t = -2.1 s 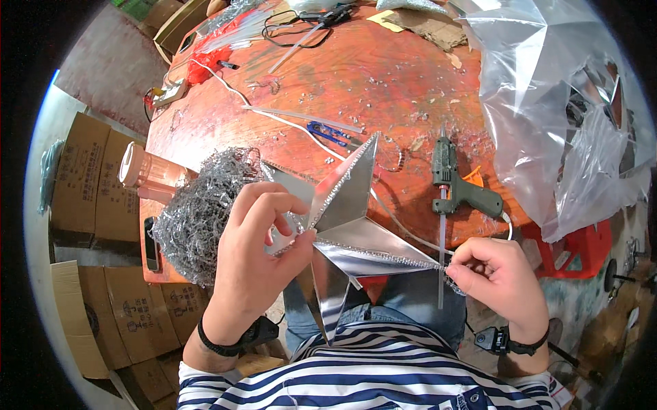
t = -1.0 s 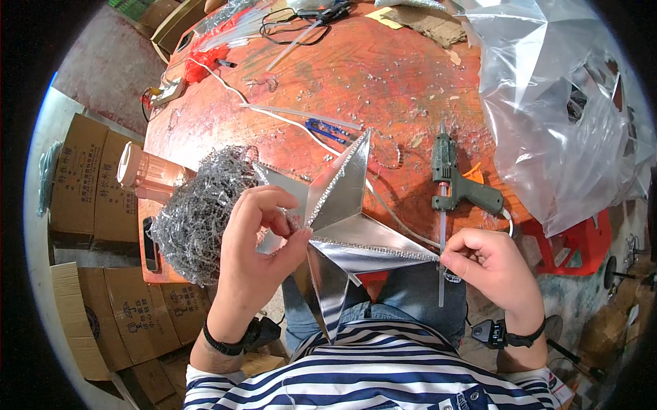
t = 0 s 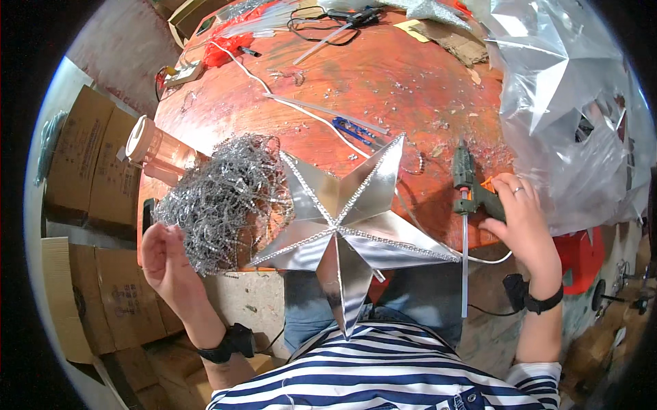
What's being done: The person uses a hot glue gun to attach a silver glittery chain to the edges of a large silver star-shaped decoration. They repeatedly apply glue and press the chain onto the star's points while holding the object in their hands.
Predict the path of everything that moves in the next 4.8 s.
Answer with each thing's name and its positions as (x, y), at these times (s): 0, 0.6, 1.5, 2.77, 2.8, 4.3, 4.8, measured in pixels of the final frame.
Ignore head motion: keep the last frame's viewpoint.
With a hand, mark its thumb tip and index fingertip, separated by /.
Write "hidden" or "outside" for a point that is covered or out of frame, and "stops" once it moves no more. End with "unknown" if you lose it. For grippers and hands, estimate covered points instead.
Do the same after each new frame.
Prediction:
dark green hot glue gun: (472, 191) (499, 187) (437, 278) (426, 285) (425, 280) (431, 317) (429, 335)
left hand: (169, 237)/(160, 224) (225, 241)/(226, 228) (254, 254)/(251, 238) (241, 255)/(214, 234) (242, 254)/(216, 233) (220, 266)/(218, 265) (234, 255)/(235, 251)
right hand: (487, 226)/(497, 183) (503, 202)/(503, 168) (414, 339)/(452, 256) (406, 348)/(448, 266) (405, 346)/(446, 264) (411, 356)/(452, 295) (408, 363)/(451, 309)

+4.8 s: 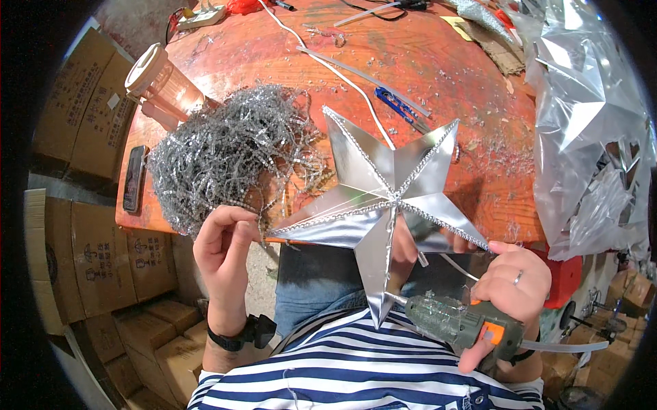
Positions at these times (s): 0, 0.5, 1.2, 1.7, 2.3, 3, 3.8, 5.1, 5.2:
dark green hot glue gun: (464, 325) (458, 343) (533, 277) (510, 188) (513, 193) stops
left hand: (243, 220)/(244, 215) (222, 230)/(230, 249) (241, 241)/(245, 233) (227, 238)/(204, 232) (275, 295)/(241, 261) (384, 337)/(354, 336) (267, 277)/(260, 263) (365, 336)/(382, 317) (355, 334)/(382, 320)
right hand: (442, 354)/(483, 300) (440, 380)/(480, 319) (513, 330)/(525, 265) (520, 207)/(534, 180) (466, 263)/(484, 215) (402, 356)/(406, 355) (522, 286)/(527, 288) (414, 343)/(403, 336) (423, 341)/(411, 341)

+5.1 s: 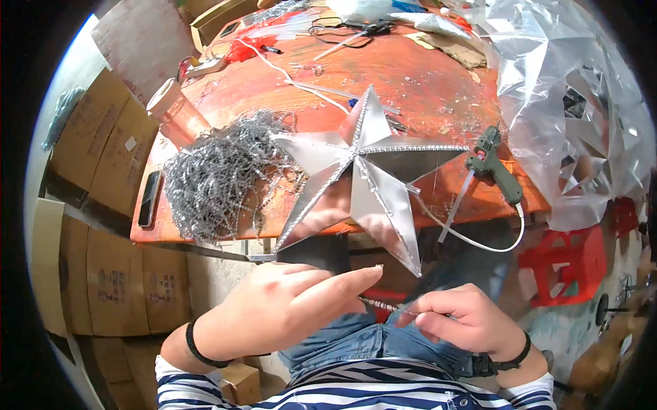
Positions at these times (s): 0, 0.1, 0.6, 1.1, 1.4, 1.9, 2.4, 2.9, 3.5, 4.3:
silver glittery chain strip: (381, 304) (389, 306) (395, 300) (393, 252) (390, 228) (391, 224) (391, 229) (392, 232) (390, 224) (389, 221)
left hand: (351, 312)/(365, 284) (341, 312)/(366, 287) (351, 289)/(346, 276) (350, 205)/(345, 205) (348, 171)/(332, 165) (356, 151)/(348, 143) (334, 194)/(349, 172) (325, 197)/(347, 187) (340, 165)/(336, 150) (352, 140)/(356, 135)
right hand: (414, 324)/(402, 320) (422, 319)/(412, 325) (430, 315)/(417, 330) (432, 320)/(430, 330) (430, 314)/(430, 324) (431, 319)/(422, 325) (431, 317)/(422, 320) (432, 319)/(423, 324) (429, 321)/(421, 326) (424, 321)/(420, 325)

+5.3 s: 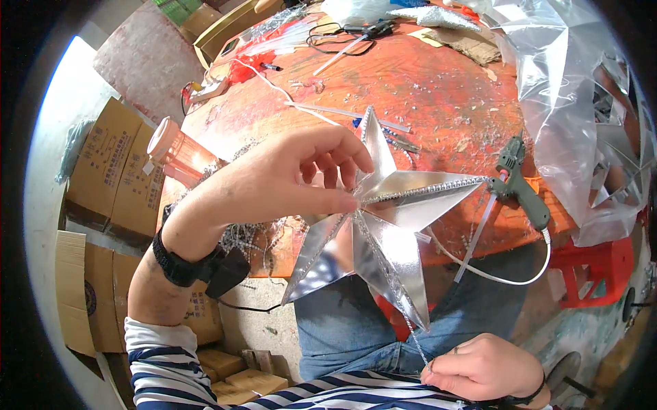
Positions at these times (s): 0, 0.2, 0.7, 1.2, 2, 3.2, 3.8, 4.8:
silver glittery chain strip: (391, 281) (392, 281) (389, 275) (389, 276) (392, 278) (395, 280) (391, 277) (402, 261)
left hand: (348, 210)/(359, 174) (349, 209)/(359, 176) (342, 170)/(355, 157) (328, 326)/(333, 221) (352, 297)/(340, 216) (354, 277)/(346, 215) (347, 292)/(345, 212) (100, 252)/(101, 239)
right hand: (431, 383)/(428, 380) (433, 380)/(430, 378) (435, 375)/(434, 373) (435, 372)/(433, 369) (437, 372)/(434, 371) (447, 370)/(449, 372) (438, 359)/(435, 357) (479, 345)/(482, 323)

